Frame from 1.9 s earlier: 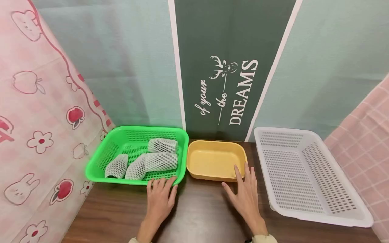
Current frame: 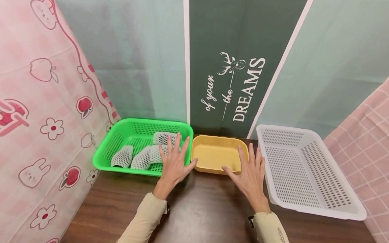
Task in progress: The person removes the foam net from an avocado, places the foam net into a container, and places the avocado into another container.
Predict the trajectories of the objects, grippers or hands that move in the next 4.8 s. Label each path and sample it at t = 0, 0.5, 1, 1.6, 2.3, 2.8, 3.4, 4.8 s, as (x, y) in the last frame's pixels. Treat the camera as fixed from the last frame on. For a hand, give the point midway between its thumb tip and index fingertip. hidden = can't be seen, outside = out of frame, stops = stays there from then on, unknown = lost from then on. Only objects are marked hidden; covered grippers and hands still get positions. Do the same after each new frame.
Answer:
white foam net sleeve: (156, 154) (156, 154) (156, 154) (156, 154) (156, 154) (156, 154) (156, 154) (176, 155)
left hand: (196, 150) (197, 148) (196, 148) (194, 147) (180, 147) (179, 149) (178, 156) (177, 156)
right hand: (236, 159) (236, 159) (239, 158) (241, 158) (256, 163) (266, 170) (266, 174) (268, 179)

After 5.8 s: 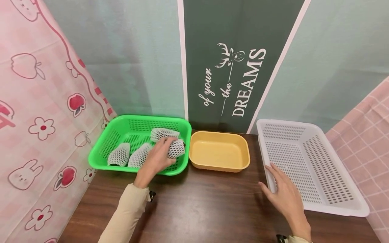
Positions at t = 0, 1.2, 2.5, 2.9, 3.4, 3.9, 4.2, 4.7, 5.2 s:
white foam net sleeve: (174, 149) (198, 167) (214, 193) (217, 198) (216, 198) (215, 198) (214, 197) (211, 197) (210, 195)
dark green avocado: (174, 149) (197, 167) (214, 193) (215, 198) (215, 198) (214, 198) (213, 197) (214, 197) (216, 195)
left hand: (179, 150) (202, 169) (219, 196) (221, 200) (221, 201) (223, 200) (219, 197) (213, 199) (210, 198)

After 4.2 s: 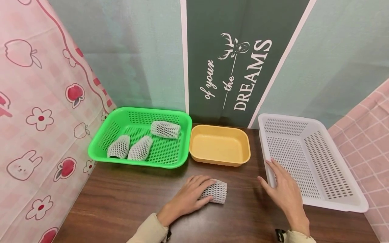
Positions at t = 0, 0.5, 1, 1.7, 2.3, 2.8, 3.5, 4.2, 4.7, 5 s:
white foam net sleeve: (215, 192) (211, 191) (210, 190) (209, 189) (209, 189) (209, 189) (209, 190) (208, 188) (209, 179) (211, 170)
dark green avocado: (213, 192) (214, 191) (216, 190) (216, 189) (218, 189) (220, 189) (223, 190) (227, 189) (236, 180) (250, 170)
left hand: (219, 192) (212, 193) (210, 192) (208, 192) (208, 191) (207, 192) (207, 190) (206, 187) (205, 177) (207, 169)
right hand: (268, 170) (268, 170) (260, 173) (227, 192) (225, 192) (223, 191) (223, 192) (228, 190) (243, 182) (258, 174)

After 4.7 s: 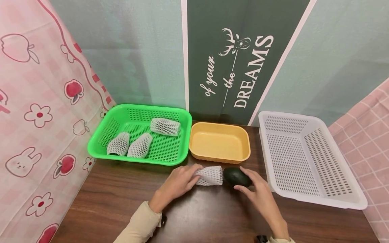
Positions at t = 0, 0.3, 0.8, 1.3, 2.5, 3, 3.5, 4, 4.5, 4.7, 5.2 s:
white foam net sleeve: (209, 176) (211, 167) (213, 151) (207, 137) (203, 135) (202, 135) (201, 135) (204, 136) (207, 141) stops
dark green avocado: (236, 178) (250, 168) (281, 161) (288, 167) (281, 173) (280, 174) (282, 173) (283, 174) (284, 175) (284, 175) (278, 176)
left hand: (205, 175) (207, 167) (209, 150) (201, 137) (206, 146) (206, 147) (206, 146) (209, 145) (206, 142) (200, 140) (188, 133)
right hand: (243, 180) (258, 172) (290, 166) (299, 169) (291, 176) (290, 177) (291, 174) (291, 172) (291, 170) (288, 168) (273, 167)

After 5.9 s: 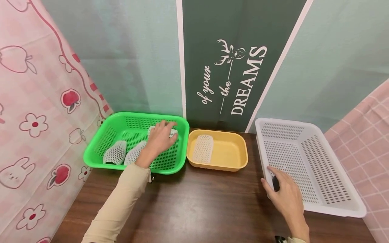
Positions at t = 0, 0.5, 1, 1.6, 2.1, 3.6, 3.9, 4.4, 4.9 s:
white foam net sleeve: (162, 133) (162, 133) (168, 134) (168, 133) (168, 133) (187, 150) (197, 167) (206, 194) (212, 202)
dark green avocado: hidden hidden hidden (166, 135) (166, 135) (186, 152) (196, 170) (205, 197) (210, 203)
left hand: (180, 128) (181, 126) (176, 130) (169, 135) (169, 135) (190, 154) (198, 172) (207, 199) (213, 206)

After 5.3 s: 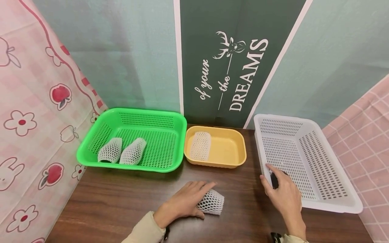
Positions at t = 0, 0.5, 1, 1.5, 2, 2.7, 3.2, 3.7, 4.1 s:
white foam net sleeve: (210, 202) (207, 202) (204, 199) (203, 197) (203, 198) (202, 197) (201, 196) stops
dark green avocado: (207, 202) (203, 202) (203, 199) (205, 198) (206, 198) (208, 197) (210, 197) (213, 196) (219, 194)
left hand: (214, 203) (208, 204) (203, 201) (202, 200) (202, 200) (200, 198) (199, 196) (198, 197) (201, 194)
right hand: (270, 171) (273, 173) (275, 173) (251, 182) (221, 200) (217, 199) (214, 199) (214, 197) (218, 193)

